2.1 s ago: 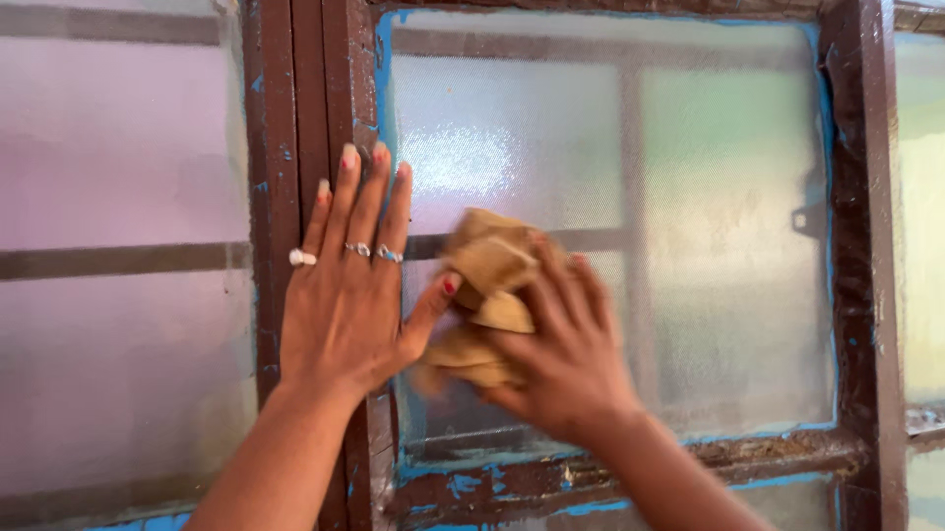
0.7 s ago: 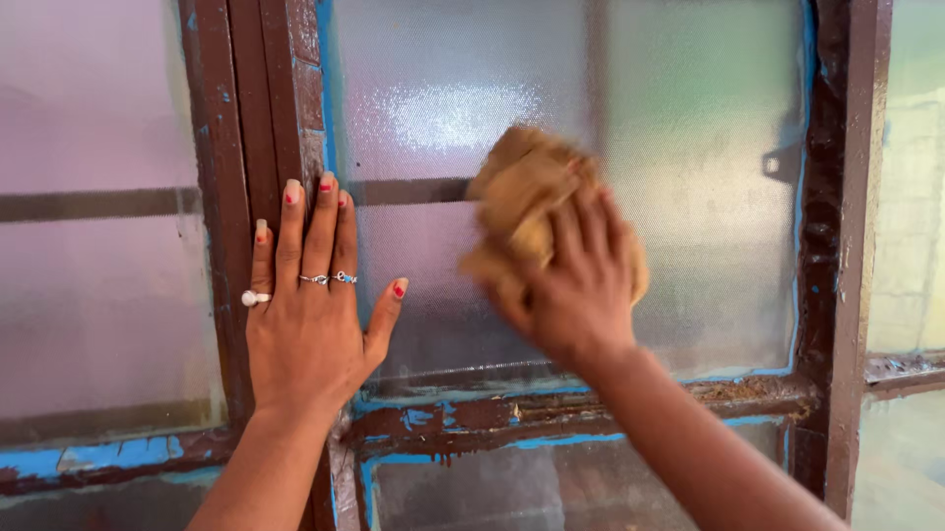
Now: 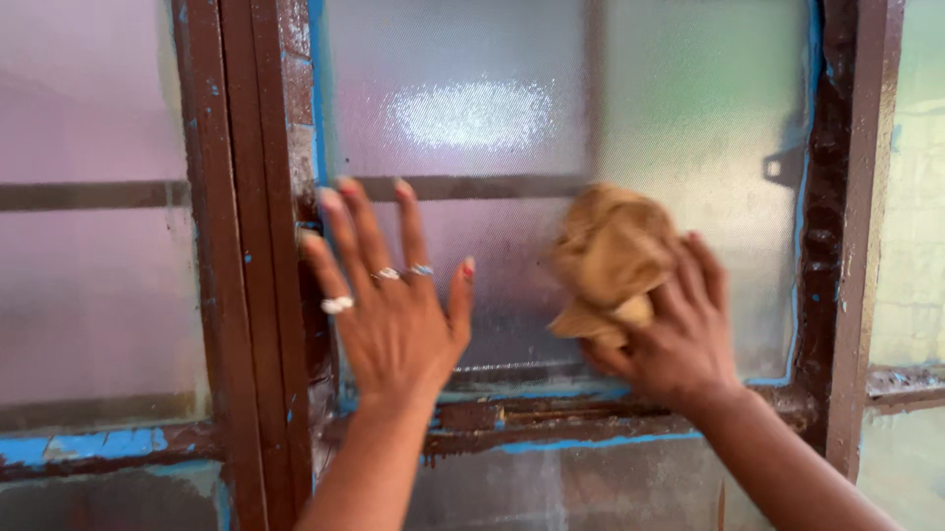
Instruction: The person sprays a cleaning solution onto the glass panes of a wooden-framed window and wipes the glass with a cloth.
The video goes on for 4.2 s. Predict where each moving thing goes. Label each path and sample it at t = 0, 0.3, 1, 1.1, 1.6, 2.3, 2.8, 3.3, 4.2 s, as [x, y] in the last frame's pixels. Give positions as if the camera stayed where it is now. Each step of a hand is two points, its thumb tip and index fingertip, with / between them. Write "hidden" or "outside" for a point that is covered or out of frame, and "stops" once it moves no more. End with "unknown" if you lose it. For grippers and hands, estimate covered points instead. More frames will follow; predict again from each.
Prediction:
crumpled tan cloth: [617, 268] [641, 191] [686, 269] [742, 231] [699, 248] [723, 132] [689, 131] [496, 235] [415, 166]
left hand: [464, 254]/[392, 182] [474, 270]/[414, 200] [499, 289]/[498, 213] [505, 293]/[499, 214] [505, 296]/[500, 215] [507, 297]/[490, 214] [490, 312]/[447, 221] [581, 245]/[577, 152] [494, 223]/[483, 142]
right hand: [580, 341]/[594, 286] [587, 251]/[619, 215] [633, 338]/[646, 277] [675, 289]/[699, 213] [653, 311]/[657, 247] [646, 182]/[670, 120] [605, 204]/[629, 133] [580, 164]/[564, 103] [640, 229]/[648, 154]

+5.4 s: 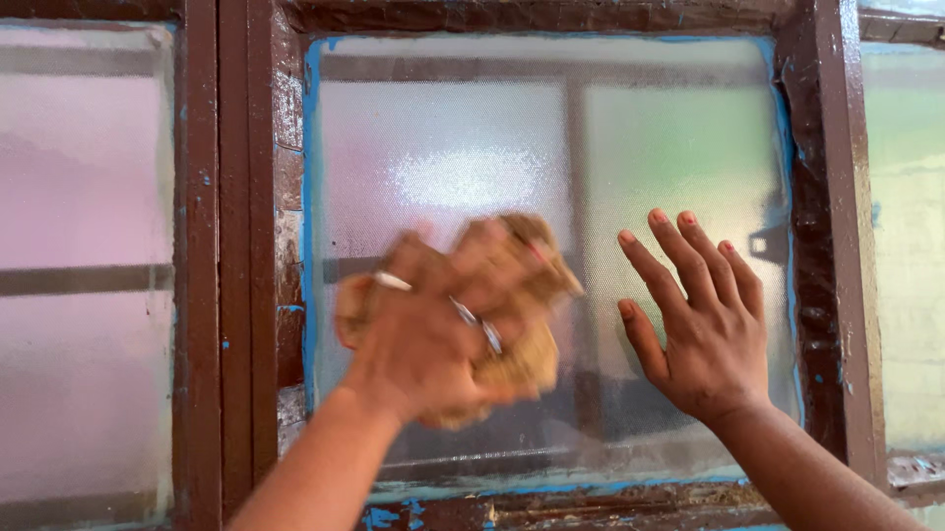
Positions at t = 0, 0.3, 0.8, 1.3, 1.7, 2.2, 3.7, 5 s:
crumpled tan cloth: [461, 317] [470, 308] [481, 322] [469, 330] [494, 351] [482, 359] [459, 353] [516, 379]
left hand: [532, 401]/[559, 313] [542, 385]/[551, 316] [555, 411]/[578, 315] [532, 417]/[560, 326] [570, 441]/[574, 366] [539, 457]/[572, 371] [541, 416]/[559, 323] [604, 455]/[629, 359]
right hand: [624, 302]/[625, 235] [623, 301]/[624, 233] [628, 298]/[629, 233] [628, 296]/[629, 233] [627, 298]/[630, 236] [631, 297]/[634, 235] [638, 297]/[643, 237] [641, 300]/[645, 239]

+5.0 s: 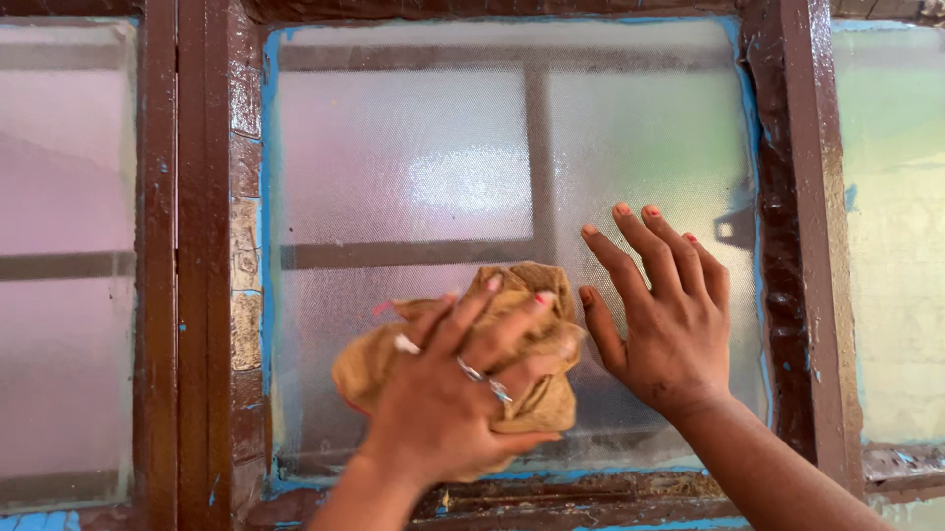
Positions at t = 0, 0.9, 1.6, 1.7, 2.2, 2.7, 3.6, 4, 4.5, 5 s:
crumpled tan cloth: [464, 369] [452, 358] [379, 291] [388, 284] [392, 297] [379, 300] [355, 236] [354, 237] [571, 287] [647, 216]
left hand: [553, 446]/[571, 348] [543, 417]/[543, 309] [480, 333]/[456, 233] [494, 315]/[453, 224] [500, 310]/[444, 234] [482, 336]/[450, 246] [459, 256]/[408, 162] [467, 274]/[426, 166] [618, 287]/[608, 186] [386, 273]/[386, 204]
right hand: [590, 289]/[592, 228] [594, 291]/[595, 231] [596, 293]/[599, 231] [595, 288]/[599, 229] [596, 292]/[600, 230] [595, 293]/[597, 234] [592, 297]/[589, 228] [600, 299]/[611, 228] [592, 297]/[617, 202] [571, 280]/[578, 221]

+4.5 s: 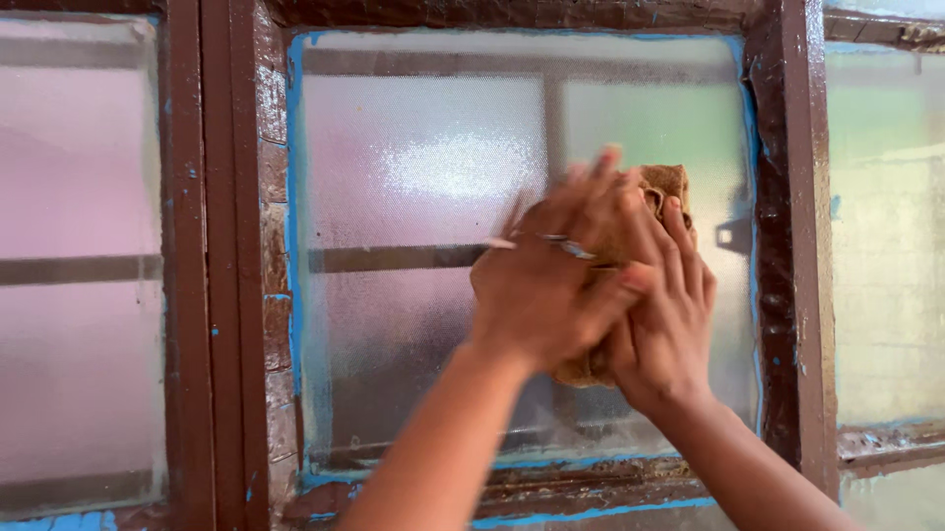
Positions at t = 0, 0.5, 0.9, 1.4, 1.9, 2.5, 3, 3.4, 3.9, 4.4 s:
crumpled tan cloth: [594, 273] [655, 208] [627, 232] [654, 229] [674, 227] [612, 276] [596, 281] [665, 237] [648, 198] [590, 215]
left hand: [643, 274]/[629, 180] [410, 260]/[413, 193] [409, 260]/[409, 193] [409, 263]/[411, 203] [395, 260]/[407, 205] [391, 257]/[406, 203] [391, 261]/[406, 208] [391, 262]/[403, 209] [387, 261]/[401, 207] [382, 263]/[397, 206]
right hand: [610, 282]/[636, 195] [582, 266]/[590, 211] [571, 315]/[561, 260] [583, 304]/[591, 266] [612, 286]/[624, 235] [563, 330]/[548, 275] [554, 348]/[547, 310] [591, 283]/[597, 239] [594, 237]/[590, 202] [543, 257]/[531, 222]

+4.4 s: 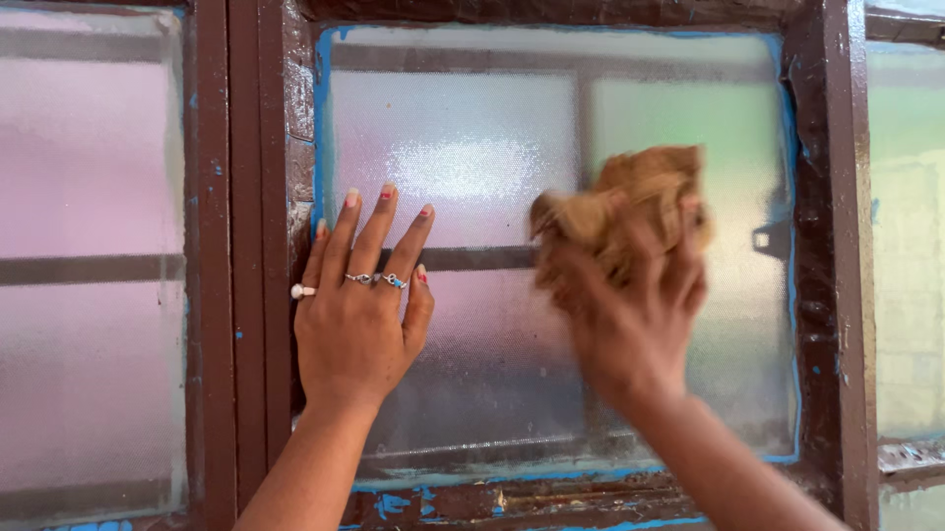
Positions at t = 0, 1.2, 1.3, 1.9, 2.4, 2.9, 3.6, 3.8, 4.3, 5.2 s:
crumpled tan cloth: [620, 224] [530, 309] [601, 238] [688, 201] [412, 274] [435, 333] [439, 262] [430, 262] [391, 234] [369, 242]
left hand: [410, 270]/[428, 211] [408, 267]/[426, 210] [408, 266]/[426, 208] [416, 266]/[429, 211] [485, 275]/[482, 205] [501, 424]/[525, 329] [518, 284]/[498, 209] [496, 346]/[505, 276] [470, 305]/[471, 229] [446, 298]/[424, 227]
right hand: [570, 266]/[560, 230] [508, 403]/[491, 355] [558, 343]/[531, 292] [610, 261]/[629, 214] [462, 273]/[497, 180] [585, 319]/[572, 254] [583, 325]/[573, 257] [587, 322]/[579, 259] [582, 328]/[573, 261] [631, 282]/[638, 218]

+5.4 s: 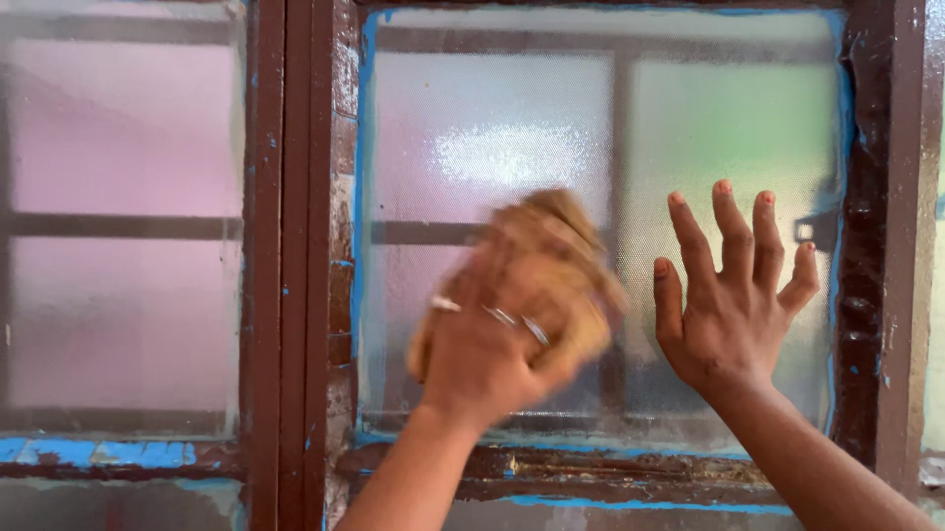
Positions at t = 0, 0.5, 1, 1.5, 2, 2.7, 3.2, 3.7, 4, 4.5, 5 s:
crumpled tan cloth: [520, 295] [539, 279] [539, 268] [516, 274] [489, 265] [452, 186] [444, 193] [426, 176] [515, 272] [548, 185] [671, 242]
left hand: [562, 317]/[542, 240] [580, 295]/[576, 244] [569, 317]/[586, 262] [546, 346]/[583, 282] [531, 335]/[560, 269] [523, 254]/[510, 194] [520, 271]/[511, 203] [493, 253]/[479, 178] [551, 330]/[572, 270] [638, 232]/[603, 156] [575, 235]/[574, 164]
right hand: [668, 268]/[678, 204] [666, 268]/[681, 206] [669, 268]/[683, 209] [661, 269]/[677, 206] [670, 247]/[679, 181] [681, 249]/[694, 177] [682, 245]/[697, 179] [681, 247]/[699, 181] [685, 246]/[703, 182] [700, 242]/[748, 164] [716, 259]/[693, 196]

